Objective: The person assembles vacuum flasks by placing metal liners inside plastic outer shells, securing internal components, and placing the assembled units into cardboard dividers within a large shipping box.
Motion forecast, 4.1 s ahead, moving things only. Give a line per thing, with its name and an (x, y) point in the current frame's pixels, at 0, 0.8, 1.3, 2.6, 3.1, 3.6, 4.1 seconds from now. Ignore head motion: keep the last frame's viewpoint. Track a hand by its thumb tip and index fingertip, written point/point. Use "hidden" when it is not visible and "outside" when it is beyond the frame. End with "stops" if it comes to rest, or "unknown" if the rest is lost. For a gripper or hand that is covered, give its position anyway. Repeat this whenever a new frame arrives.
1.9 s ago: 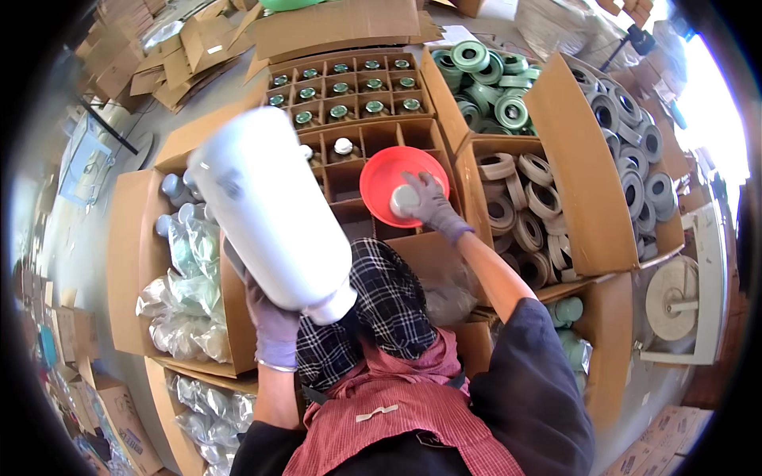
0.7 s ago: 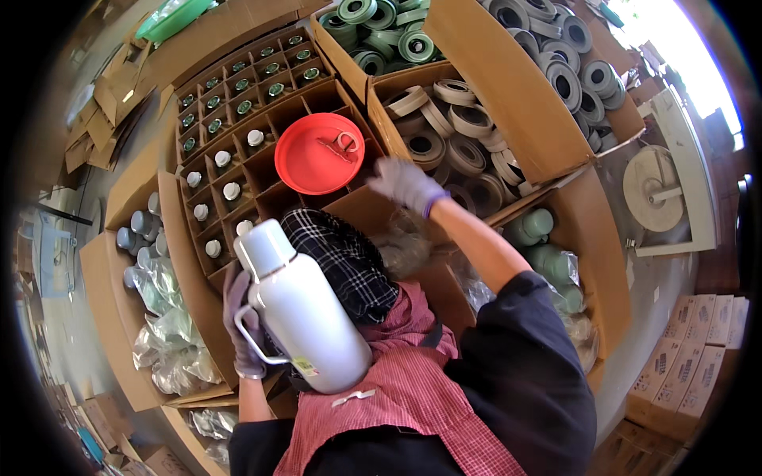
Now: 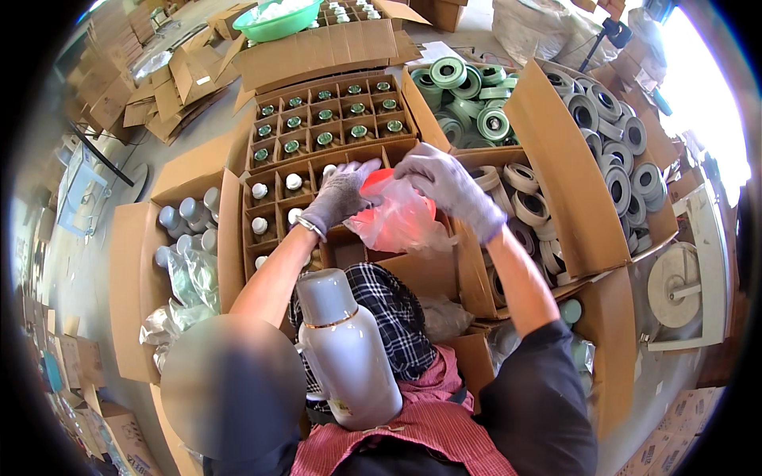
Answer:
light grey vacuum flask: (348, 357) (362, 366) (372, 362) (542, 326) stops
grey cup lid: (325, 296) (346, 298) (357, 298) hidden hidden hidden hidden
clear plastic bag: (399, 218) (334, 284) (366, 340) (540, 324) (538, 331) stops
green cup lid: (570, 311) (570, 311) (570, 311) (570, 311) (565, 307) (524, 299) (386, 215)
green flask shell: (552, 319) (552, 319) (552, 319) (552, 319) (552, 319) (552, 319) (577, 312)
left hand: (378, 203)/(371, 176) (278, 350)/(289, 342) (390, 439)/(399, 435) (425, 344)/(434, 343) (430, 342)/(438, 341) (515, 322)/(523, 308) (383, 226)/(377, 215)
right hand: (412, 182)/(406, 172) (393, 306)/(396, 296) (434, 374)/(427, 361) (515, 348)/(517, 349) (558, 310)/(575, 297) (549, 310)/(544, 294) (577, 317)/(582, 316)

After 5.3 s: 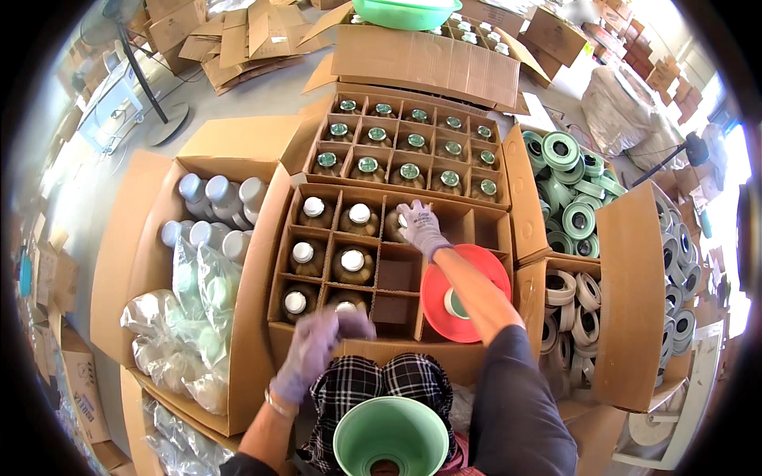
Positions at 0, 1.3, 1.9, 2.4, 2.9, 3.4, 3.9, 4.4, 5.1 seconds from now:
green flask shell: (391, 438) (415, 431) (339, 451) (324, 438) (318, 421) (404, 471) outside outside outside
silver flask liner with white stopper: (399, 224) (435, 438) outside (388, 451) (377, 439) outside outside outside hidden
green flask base: hidden (565, 201) (484, 306) (470, 371) (440, 421) (511, 364) (411, 462) (429, 440) (417, 450)
left hand: (336, 314)/(361, 322) (407, 467)/(436, 412) (298, 459)/(299, 423) (310, 453)/(296, 419) (296, 433)/(292, 407) (441, 420)/(435, 389) outside/(407, 423) outside/(419, 417) outside/(418, 447)
right hand: (403, 229)/(404, 207) (555, 204)/(562, 203) (477, 330)/(493, 306) (454, 410)/(479, 372) (427, 459)/(460, 413) (529, 390)/(527, 353) outside/(415, 467) (485, 384)/(451, 369) (477, 408)/(459, 392)

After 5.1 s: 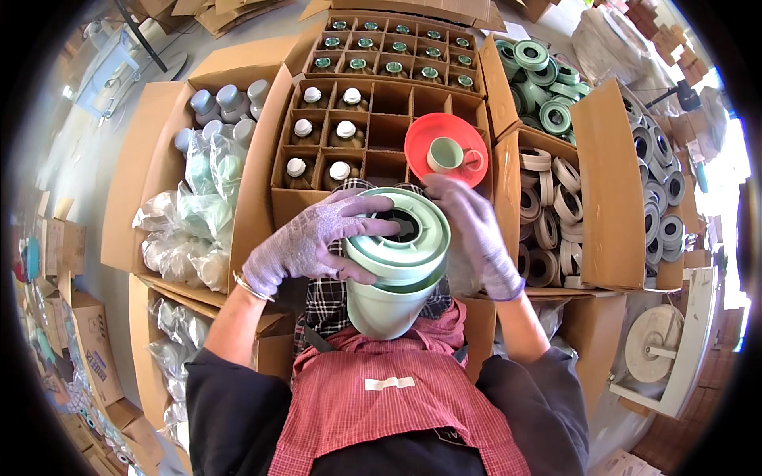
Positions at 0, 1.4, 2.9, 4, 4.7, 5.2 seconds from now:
green cup lid: (445, 154) (445, 154) (445, 154) (437, 167) (406, 221) hidden
green flask shell: (391, 297) (413, 311) (409, 271) (331, 114) (354, 109) (309, 249)
green flask base: (398, 232) (478, 305) (477, 266) (272, 86) (325, 28) (352, 233)
left hand: (368, 291)/(398, 229) (382, 283)/(394, 277) (374, 237)/(385, 234) (336, 158)/(358, 142) (331, 177)/(339, 155) (266, 230)/(264, 218)
right hand: (450, 193)/(432, 182) (478, 278)/(458, 258) (515, 233)/(481, 202) (429, 201)/(450, 163) (424, 212)/(411, 195) (383, 247)/(360, 237)

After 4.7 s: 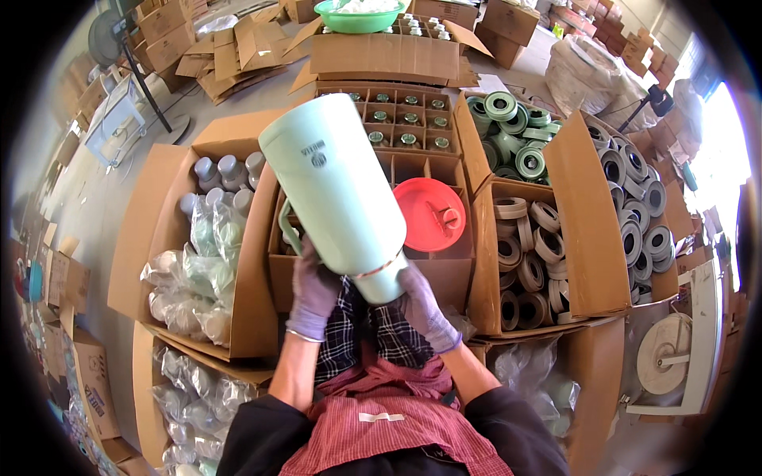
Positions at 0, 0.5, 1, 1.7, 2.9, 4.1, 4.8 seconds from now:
green cup lid: (382, 280) hidden hidden hidden hidden (364, 255) (346, 259)
green flask shell: (333, 184) (302, 308) (301, 309) (299, 320) (317, 311) (356, 334) (353, 338)
green flask base: (305, 112) (340, 293) (351, 294) (334, 310) (365, 297) hidden hidden
clear plastic bag: hidden hidden hidden hidden hidden (438, 325) (445, 305)
left hand: (317, 245)/(324, 225) (264, 292)/(262, 281) (264, 282)/(273, 283) (293, 283)/(303, 283) (287, 274)/(294, 280) (343, 326)/(361, 279) (368, 216)/(372, 218)
right hand: (400, 271)/(389, 257) (363, 303)/(341, 295) (347, 283)/(356, 278) (352, 311)/(326, 314) (388, 312)/(363, 303) (446, 326)/(447, 312) (452, 272)/(450, 261)

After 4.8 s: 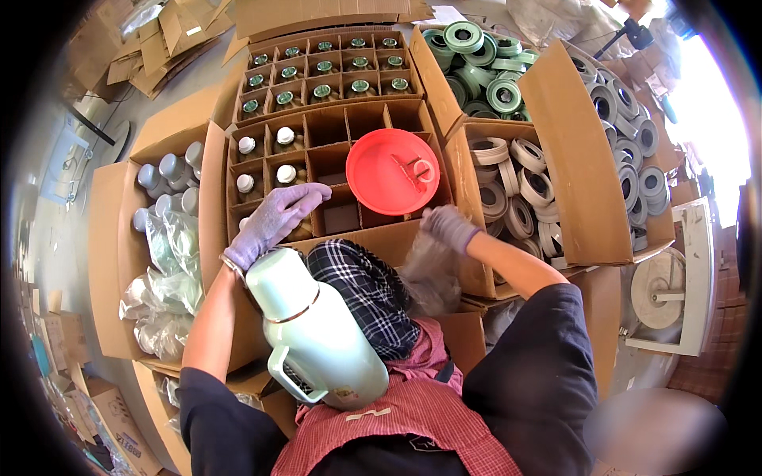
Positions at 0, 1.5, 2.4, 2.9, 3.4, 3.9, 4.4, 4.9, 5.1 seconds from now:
green cup lid: (281, 283) (281, 283) (223, 328) hidden hidden hidden hidden hidden hidden
green flask shell: (324, 345) (324, 345) (295, 356) (120, 283) (134, 260) stops
clear plastic bag: (429, 271) (282, 207) (277, 343) (116, 289) (131, 261) stops
light grey flask shell: hidden hidden hidden (214, 208) (214, 208) (173, 197) (328, 197) (336, 323) (336, 323)
grey cup lid: (192, 200) (192, 200) (192, 200) (192, 200) (192, 200) (148, 196) (247, 317) (303, 209) (392, 175)
left hand: (319, 198)/(325, 196) (245, 224)/(253, 217) (260, 371)/(260, 353) (140, 292)/(134, 290) (162, 237)/(157, 239) (166, 220)/(159, 184) (219, 313)/(240, 293) (292, 219)/(299, 200) (318, 247)/(321, 237)
right hand: (431, 229)/(426, 217) (358, 198)/(360, 187) (392, 370)/(388, 365) (231, 306)/(212, 292) (258, 294)/(247, 281) (258, 285)/(245, 267) (414, 152)/(378, 137) (332, 230)/(332, 195) (397, 184)/(402, 182)

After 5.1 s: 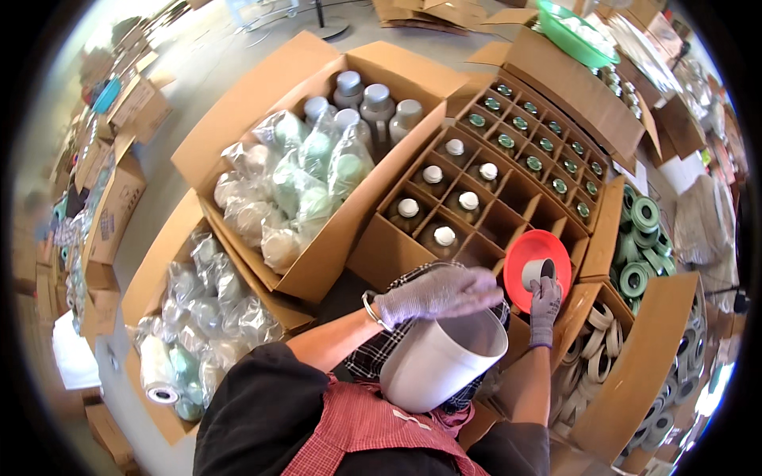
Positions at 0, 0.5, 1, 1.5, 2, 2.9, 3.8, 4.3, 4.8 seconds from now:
light grey flask shell: (441, 357) (441, 357) (441, 357) (392, 343) (387, 336) (435, 300) (436, 350) (472, 376) (459, 383)
silver flask liner with white stopper: (443, 238) (436, 238) (475, 213) (389, 279) (415, 347) (473, 379) (455, 318) (489, 351) hidden
grey flask base: hidden hidden hidden hidden hidden hidden (650, 397) (560, 286) (472, 324)
left hand: (496, 297)/(490, 287) (408, 228)/(423, 229) (426, 166)/(459, 181) (388, 299)/(397, 255) (360, 331)/(368, 290) (429, 243)/(418, 233) (473, 327)/(460, 308) (524, 328)/(569, 294) (447, 357)/(472, 314)
right hand: (533, 282)/(537, 284) (439, 249)/(427, 240) (484, 250)/(498, 221) (425, 417)/(449, 386) (416, 415)/(454, 337) (445, 393)/(503, 355) (648, 395)/(647, 409) (588, 323)/(557, 329) (488, 320)/(488, 301)

